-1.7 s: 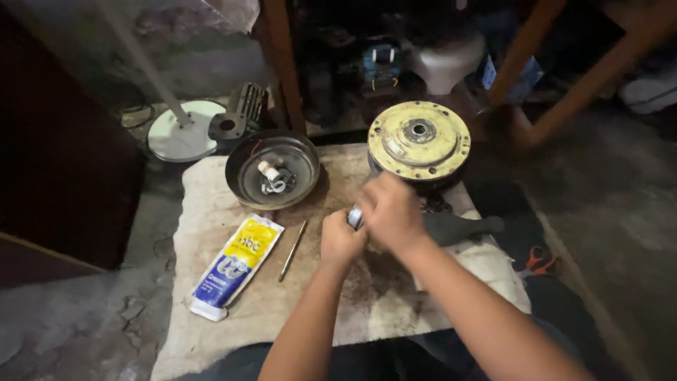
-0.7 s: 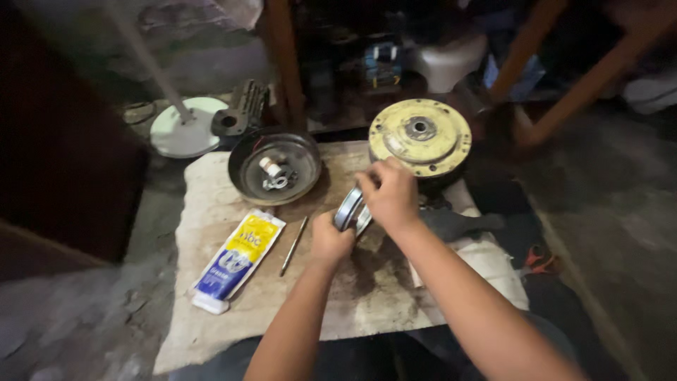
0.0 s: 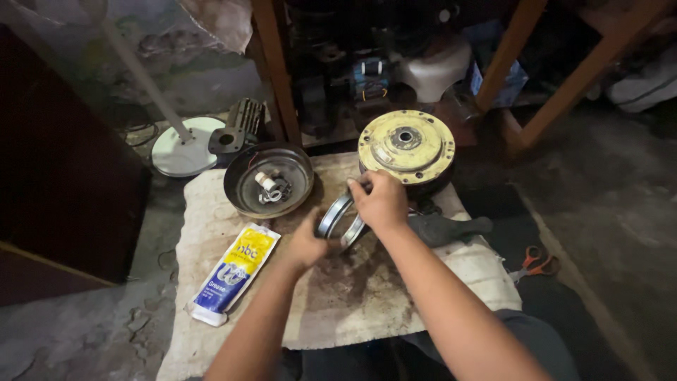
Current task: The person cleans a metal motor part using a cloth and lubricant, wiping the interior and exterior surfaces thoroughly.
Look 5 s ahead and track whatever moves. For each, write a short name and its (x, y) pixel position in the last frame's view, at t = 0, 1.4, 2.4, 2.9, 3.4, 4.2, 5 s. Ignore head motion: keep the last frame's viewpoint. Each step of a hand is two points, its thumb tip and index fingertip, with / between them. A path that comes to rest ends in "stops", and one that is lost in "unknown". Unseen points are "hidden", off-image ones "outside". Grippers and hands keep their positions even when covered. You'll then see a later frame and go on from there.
shiny metal ring: (342, 220) (331, 241) (343, 233) stops
small dark abrasive cloth piece: (365, 186) (342, 213) (353, 199) (362, 202) (355, 198) (337, 195) (349, 203)
left hand: (345, 238)/(331, 211) (317, 190)/(328, 221) (327, 193)/(329, 224) (324, 196)/(325, 225) (324, 194)/(323, 218) (318, 192)/(324, 214) (325, 192)/(323, 217)
right hand: (347, 182)/(359, 183) (333, 209)/(346, 209) (358, 206)/(362, 202) (368, 215)/(367, 207) (360, 209)/(359, 202) (351, 227)/(342, 207) (349, 203)/(349, 197)

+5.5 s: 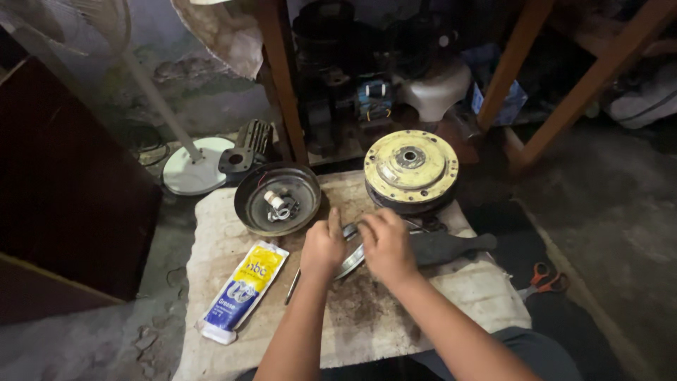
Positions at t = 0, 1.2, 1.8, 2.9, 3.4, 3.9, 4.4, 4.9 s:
small dark abrasive cloth piece: (361, 223) (375, 224) (349, 231) (381, 221) (357, 224) (354, 223) (361, 223) (361, 224)
right hand: (360, 227)/(360, 220) (367, 220)/(368, 215) (355, 229)/(356, 224) (372, 217)/(375, 215) (354, 231)/(354, 222) (353, 245)/(347, 229) (361, 224)/(359, 216) (361, 222)/(360, 217)

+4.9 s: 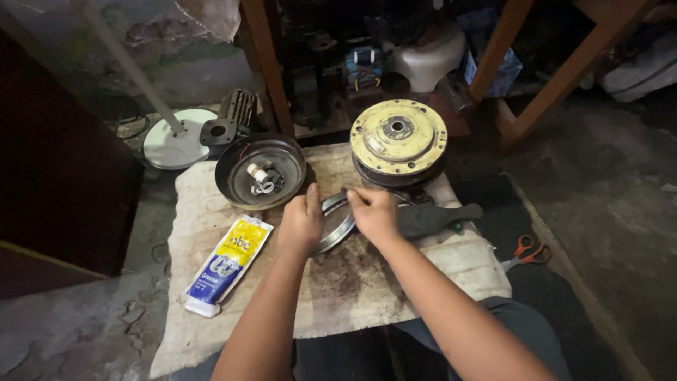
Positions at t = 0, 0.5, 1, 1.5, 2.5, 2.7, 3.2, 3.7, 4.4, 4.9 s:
shiny metal ring: (333, 222) (334, 220) (345, 218) (330, 220) (327, 224) (329, 225) (338, 210) (340, 218) (340, 207) (342, 203)
small dark abrasive cloth piece: (350, 194) (352, 190) (366, 189) hidden hidden (344, 200) (360, 180) (346, 188) (342, 213) (347, 210)
left hand: (314, 184)/(317, 208) (313, 184)/(318, 209) (328, 185)/(324, 207) (307, 185)/(312, 208) (306, 191)/(313, 218) (307, 195)/(313, 220) (297, 204)/(313, 222) (313, 194)/(323, 223) (343, 212)/(340, 211) (348, 209)/(341, 211)
right hand: (350, 191)/(350, 186) (350, 188)/(347, 180) (364, 183)/(360, 202) (344, 198)/(342, 190) (341, 197)/(345, 184) (345, 208)/(345, 190) (372, 195)/(365, 174) (342, 193)/(340, 181) (332, 218)/(335, 209) (339, 211)/(343, 204)

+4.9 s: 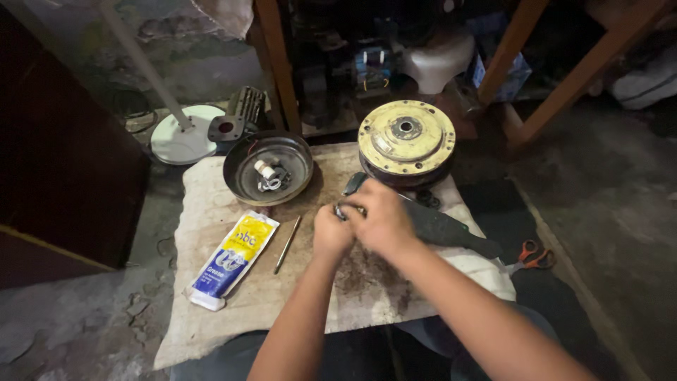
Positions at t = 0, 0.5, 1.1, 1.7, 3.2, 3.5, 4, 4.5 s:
shiny metal ring: (349, 203) (349, 206) (351, 208) (349, 203) (353, 204) (364, 201) (358, 202) (344, 202)
small dark abrasive cloth piece: (354, 210) (350, 198) (352, 193) (351, 187) (360, 183) (375, 169) (362, 170) (341, 194)
left hand: (355, 209)/(348, 211) (359, 210)/(348, 215) (359, 212)/(353, 216) (359, 208)/(353, 213) (357, 218)/(354, 218) (370, 228)/(364, 224) (358, 225)/(357, 218) (358, 211)/(356, 209)
right hand: (347, 210)/(351, 204) (342, 200)/(347, 194) (348, 195)/(353, 191) (344, 194)/(349, 191) (357, 185)/(363, 182) (372, 169)/(378, 168) (360, 166)/(364, 165) (325, 192)/(336, 185)

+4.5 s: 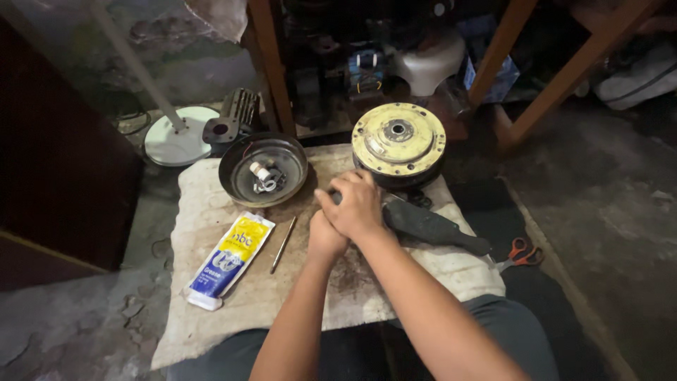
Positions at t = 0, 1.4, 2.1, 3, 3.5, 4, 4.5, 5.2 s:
shiny metal ring: (338, 203) (345, 208) (329, 227) (347, 219) (336, 232) (344, 226) (341, 230) (349, 220)
small dark abrasive cloth piece: (335, 196) (345, 181) (319, 201) (347, 186) (346, 191) (344, 197) (342, 203) (369, 194)
left hand: (353, 213)/(350, 211) (344, 225)/(342, 218) (334, 238)/(336, 235) (324, 179)/(326, 197) (315, 186)/(319, 192) (325, 185)/(328, 195) (325, 188)/(330, 200) (324, 192)/(323, 198)
right hand: (319, 194)/(330, 187) (337, 170)/(338, 173) (315, 199)/(318, 198) (356, 175)/(343, 180) (323, 190)/(328, 159) (333, 191)/(341, 168) (342, 209)/(339, 199) (357, 184)/(360, 183)

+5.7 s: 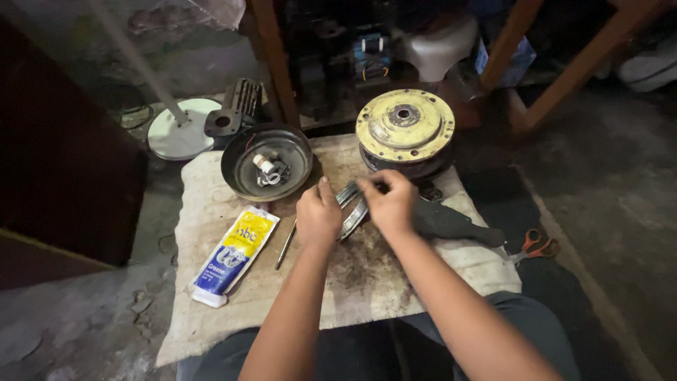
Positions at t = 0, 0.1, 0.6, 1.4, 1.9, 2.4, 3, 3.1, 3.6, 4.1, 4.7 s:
small dark abrasive cloth piece: (371, 185) (355, 188) (368, 177) (374, 186) (355, 192) (358, 181) (356, 183) (356, 187) (357, 186) stops
right hand: (358, 179)/(364, 178) (348, 194)/(356, 192) (352, 176)/(364, 176) (361, 185)/(365, 178) (357, 196)/(352, 185) (356, 194)/(348, 180) (355, 198)/(351, 191) (357, 198)/(355, 184) (360, 182)/(353, 175) (362, 190)/(356, 176) (359, 195)/(352, 181)

